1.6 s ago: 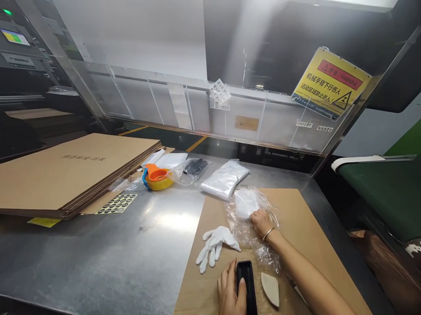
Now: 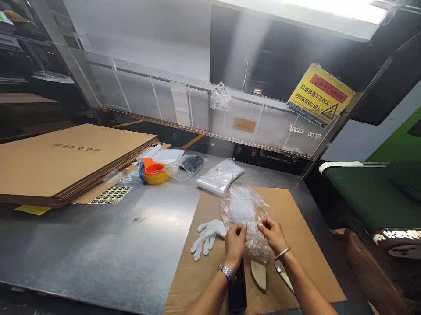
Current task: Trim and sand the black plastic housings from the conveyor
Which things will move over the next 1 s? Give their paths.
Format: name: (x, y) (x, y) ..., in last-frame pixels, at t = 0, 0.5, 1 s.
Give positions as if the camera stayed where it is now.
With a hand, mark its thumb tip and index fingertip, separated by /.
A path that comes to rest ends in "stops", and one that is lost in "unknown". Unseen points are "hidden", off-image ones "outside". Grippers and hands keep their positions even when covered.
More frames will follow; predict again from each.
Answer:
black plastic housing: (237, 285) (238, 281) outside
small clear plastic bag: (252, 230) (231, 245) (231, 267)
left hand: (248, 225)/(249, 233) (219, 250)/(226, 243) (222, 278)/(229, 272)
right hand: (255, 225)/(255, 226) (241, 282)/(244, 280) outside

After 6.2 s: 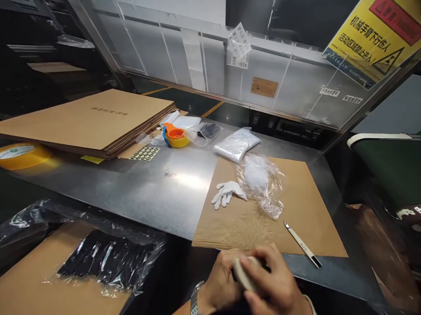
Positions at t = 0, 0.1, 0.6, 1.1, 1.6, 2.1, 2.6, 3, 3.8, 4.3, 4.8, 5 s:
black plastic housing: (238, 273) (238, 275) (241, 281) (238, 263) (242, 271) (242, 280) (245, 265) (232, 255) (249, 269) (251, 274) stops
beige wedge-shaped sanding block: (245, 273) (247, 273) (255, 283) (254, 268) (264, 258) (252, 265) (243, 281) (251, 281) (272, 224) stops
left hand: (252, 276)/(253, 281) (253, 280)/(252, 286) (255, 286)/(251, 295) (235, 256)/(243, 222) (242, 236)/(264, 255) (247, 245)/(267, 256) (246, 234)/(260, 232) (234, 227)/(242, 231) (253, 287)/(252, 242) (253, 294)/(254, 246) (253, 296)/(255, 247) (255, 297)/(256, 248)
right hand: (257, 291)/(247, 259) (256, 292)/(243, 262) (263, 296)/(251, 265) (254, 284)/(254, 252) (268, 268)/(262, 245) (265, 276)/(257, 250) (247, 300)/(239, 272) (257, 293)/(248, 280) (262, 271)/(257, 258) (264, 274)/(264, 279) (265, 273)/(262, 274) (266, 274)/(261, 272)

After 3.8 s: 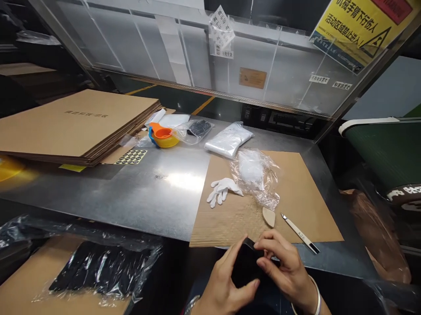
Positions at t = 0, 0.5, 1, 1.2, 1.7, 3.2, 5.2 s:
black plastic housing: (247, 264) (249, 268) (250, 269) (250, 269) (233, 257) (229, 242) (220, 245)
left hand: (253, 281)/(249, 237) (253, 287)/(251, 241) (253, 289)/(252, 242) (255, 290)/(253, 242) (240, 242)/(240, 237) (214, 225)/(216, 210) (200, 238)/(202, 214)
right hand: (259, 265)/(254, 253) (262, 267)/(262, 272) (263, 266)/(260, 267) (265, 267)/(259, 265) (290, 223)/(290, 223) unknown

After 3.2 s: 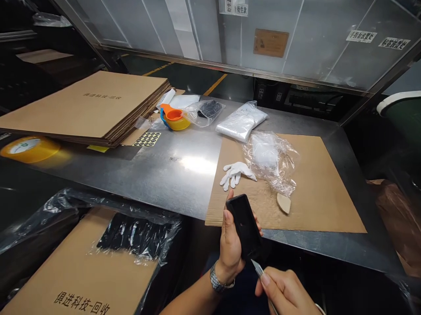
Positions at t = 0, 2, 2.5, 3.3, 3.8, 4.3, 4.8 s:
black plastic housing: (244, 227) (236, 229) (227, 228) (220, 233) (228, 226) (236, 227) (237, 228)
cream-handled utility knife: hidden hidden (268, 277) (255, 279) (259, 273) (275, 260) (275, 265)
left hand: (229, 209)/(230, 193) (215, 220)/(216, 197) (200, 224)/(205, 198) (192, 241)/(193, 208) (206, 222)/(205, 199) (221, 206)/(229, 193) (221, 209)/(228, 193)

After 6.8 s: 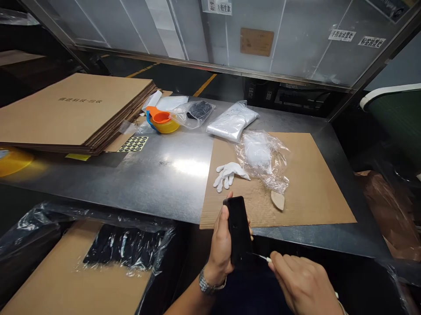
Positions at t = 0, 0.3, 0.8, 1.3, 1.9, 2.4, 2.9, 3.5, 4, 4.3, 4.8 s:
black plastic housing: (237, 231) (239, 231) (243, 227) (244, 226) (255, 243) (261, 260) (261, 268) (251, 243) (258, 259) (257, 258) (254, 254)
cream-handled utility knife: (276, 262) (276, 264) (272, 261) (295, 220) (309, 210) stops
left hand: (226, 207)/(231, 195) (230, 206)/(234, 196) (235, 211)/(234, 195) (235, 202)/(248, 197) (251, 213)/(264, 212) (255, 225)/(275, 243) (258, 229)/(279, 261) (244, 215)/(249, 208) (255, 224)/(276, 235) (255, 224)/(269, 224) (255, 220)/(273, 241)
right hand: (275, 264)/(272, 262) (276, 264)/(272, 259) (271, 257)/(275, 272) (294, 219)/(287, 221) (247, 275)/(246, 252) (262, 238)/(259, 222) (267, 234)/(263, 230) (260, 269)/(262, 227) (272, 222)/(269, 236) (270, 230)/(265, 226) (274, 218)/(267, 222)

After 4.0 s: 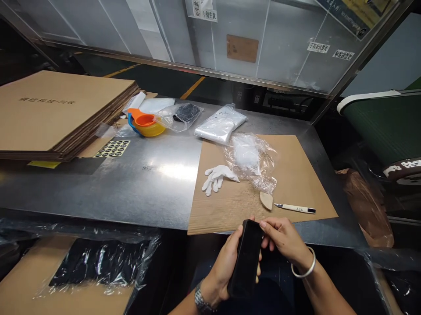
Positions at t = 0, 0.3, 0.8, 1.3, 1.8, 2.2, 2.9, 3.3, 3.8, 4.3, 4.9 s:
black plastic housing: (246, 259) (245, 259) (243, 254) (244, 250) (240, 225) (243, 231) (245, 247) (244, 248) stops
cream-handled utility knife: (295, 208) (295, 208) (295, 208) (295, 208) (295, 208) (298, 211) (261, 241) (258, 241) (259, 241) (262, 234) (259, 240)
left hand: (243, 225)/(264, 234) (243, 225)/(257, 224) (243, 221)/(261, 240) (242, 222)/(257, 229) (233, 214)/(238, 208) (239, 222)/(236, 211) (243, 242)/(236, 226) (244, 241)/(236, 227) (246, 241)/(237, 226) (246, 242)/(239, 228) (246, 245)/(241, 231)
right hand: (259, 221)/(257, 235) (257, 230)/(253, 226) (261, 218)/(255, 223) (255, 228)/(250, 212) (253, 257)/(252, 232) (288, 208)/(287, 204) (261, 246)/(253, 234) (259, 245)/(252, 233) (260, 246)/(253, 232) (263, 236)/(255, 226) (260, 244)/(251, 228)

